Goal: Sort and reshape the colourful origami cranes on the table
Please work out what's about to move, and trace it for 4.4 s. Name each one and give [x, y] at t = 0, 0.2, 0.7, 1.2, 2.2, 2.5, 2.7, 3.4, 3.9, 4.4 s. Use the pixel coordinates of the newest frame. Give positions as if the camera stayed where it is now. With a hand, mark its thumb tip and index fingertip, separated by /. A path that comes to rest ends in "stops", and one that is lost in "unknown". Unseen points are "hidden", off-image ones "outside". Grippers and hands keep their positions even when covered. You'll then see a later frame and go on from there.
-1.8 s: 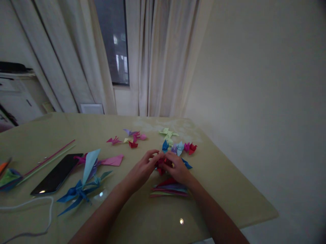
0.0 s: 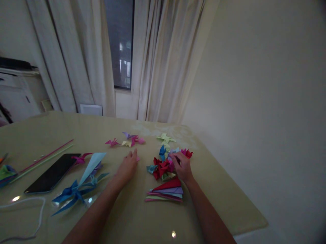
pink folded paper: [137, 159] [134, 158] [139, 155] [178, 169] [178, 193] [177, 191] [171, 185] stops
light blue folded paper: [94, 165] [94, 165] [94, 165] [94, 165] [94, 165] [94, 165] [94, 165] [142, 152] [171, 156] [177, 180]
left hand: [133, 161]/[138, 152] [131, 159]/[130, 157] [134, 156]/[134, 156] [165, 178]/[172, 170] [173, 206]/[168, 188] [171, 195]/[165, 181] [130, 153]/[124, 151] [138, 146]/[135, 142] [164, 168]/[165, 170] [162, 182]/[163, 180]
right hand: [172, 156]/[169, 158] [171, 156]/[170, 159] [170, 157]/[167, 161] [184, 154]/[171, 159] [187, 150]/[176, 157] [186, 151]/[176, 157] [186, 151]/[176, 157] [166, 161]/[162, 161] [167, 162]/[168, 165] [180, 153]/[178, 158]

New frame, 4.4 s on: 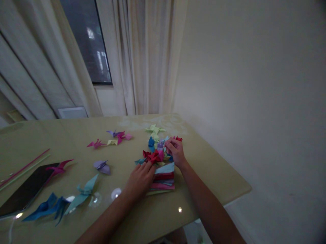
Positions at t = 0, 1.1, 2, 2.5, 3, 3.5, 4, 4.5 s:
light blue folded paper: [165, 169] [171, 177] [158, 172] stops
lavender origami crane: [102, 167] [102, 167] [124, 162] [148, 156] [164, 141] stops
pale teal origami crane: [84, 194] [84, 194] [84, 194] [84, 194] [110, 167] [123, 154] [135, 154] [161, 152]
blue origami crane: [45, 207] [45, 207] [45, 207] [45, 207] [45, 207] [45, 207] [45, 207] [114, 158]
dark blue origami crane: [61, 207] [61, 207] [61, 207] [61, 207] [82, 191] [101, 178] [111, 167] [111, 167]
left hand: [153, 173]/[155, 171] [163, 186]/[162, 174] [124, 155]/[128, 153] [143, 159]/[146, 151] unknown
right hand: [165, 141]/[165, 147] [164, 141]/[163, 148] [159, 147]/[159, 153] [150, 155]/[148, 154] [168, 141]/[169, 135] [154, 149]/[154, 148] [147, 157]/[145, 158] [165, 139]/[165, 138]

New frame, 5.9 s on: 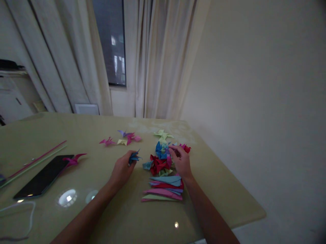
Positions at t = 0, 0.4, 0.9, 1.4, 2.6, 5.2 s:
dark blue origami crane: [134, 158] [148, 169] [175, 145] [180, 151] hidden hidden
pale yellow origami crane: [122, 142] [122, 142] [122, 142] [127, 142] [167, 151] [157, 155]
light pink origami crane: [137, 139] [137, 139] [137, 139] [137, 139] [139, 138] [157, 158]
left hand: [135, 159]/[137, 154] [151, 173]/[153, 160] [139, 161]/[141, 154] [126, 144]/[126, 142] [140, 141]/[140, 135] unknown
right hand: [170, 149]/[168, 147] [150, 172]/[147, 170] [178, 146]/[177, 145] [183, 145]/[184, 141] [173, 151]/[171, 152] [163, 158]/[162, 157]

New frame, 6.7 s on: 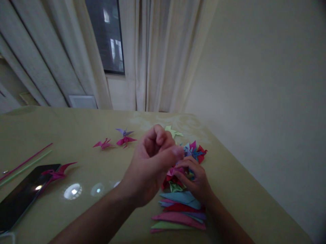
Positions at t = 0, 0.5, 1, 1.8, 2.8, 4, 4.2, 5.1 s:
magenta origami crane: [125, 141] [130, 139] [167, 156] [184, 161] [181, 167] stops
pink origami crane: [104, 144] [104, 144] [104, 144] hidden [195, 160] hidden hidden hidden
small purple origami crane: [124, 133] [124, 133] [124, 133] [124, 133] [126, 133] [167, 159] stops
long-tailed magenta origami crane: [58, 174] [58, 174] [58, 174] [58, 174] [58, 174] [58, 174] [50, 181] [107, 165]
left hand: [181, 148]/[158, 151] [129, 139]/[131, 136] [167, 155]/[166, 157] unknown
right hand: [176, 170]/[177, 170] [177, 169]/[177, 168] [178, 167]/[178, 159] [193, 155]/[189, 153] [191, 158]/[187, 157] [199, 151]/[195, 158] [199, 152]/[195, 157] [197, 153]/[194, 160]

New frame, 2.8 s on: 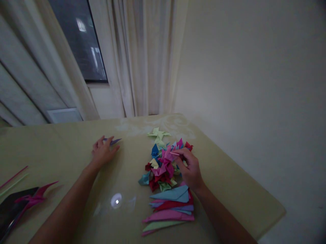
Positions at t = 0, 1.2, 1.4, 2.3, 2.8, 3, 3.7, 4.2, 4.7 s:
small purple origami crane: [112, 142] [156, 160] stops
long-tailed magenta origami crane: [35, 199] [35, 199] [27, 207] [94, 178] hidden hidden hidden [105, 174] [123, 174]
left hand: [118, 144]/[113, 137] [87, 183]/[91, 176] [86, 184]/[93, 175] [96, 176]/[95, 163] [98, 180]/[104, 164] [98, 180]/[105, 164] [100, 178]/[104, 164] [104, 178]/[106, 160] [125, 178]/[123, 171]
right hand: [174, 155]/[171, 154] [182, 147]/[181, 154] [182, 148]/[180, 154] [180, 149]/[179, 156] [179, 150]/[179, 157] [179, 150]/[178, 157] [178, 150]/[178, 157] [179, 151]/[178, 156] [181, 149]/[178, 152]

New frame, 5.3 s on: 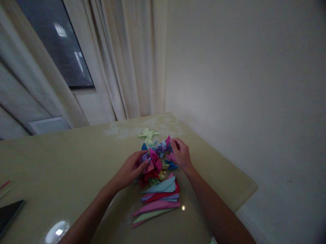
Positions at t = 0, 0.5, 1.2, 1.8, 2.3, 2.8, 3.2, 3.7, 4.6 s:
small purple origami crane: [146, 158] [150, 163] [154, 164] stops
long-tailed magenta origami crane: [149, 161] [143, 161] [136, 161] stops
left hand: [147, 160]/[148, 153] [145, 165]/[146, 151] [134, 178]/[134, 166] [144, 190]/[141, 201] [146, 193]/[142, 204] [132, 178]/[127, 192] [136, 180]/[132, 195] [139, 183]/[136, 195] [139, 182]/[136, 195]
right hand: [171, 141]/[168, 144] [155, 162]/[153, 155] [154, 159]/[153, 154] [158, 153]/[159, 159] [160, 151]/[162, 157] [156, 155]/[163, 161] [157, 154]/[164, 161] [160, 152]/[167, 160] [162, 151]/[172, 162]

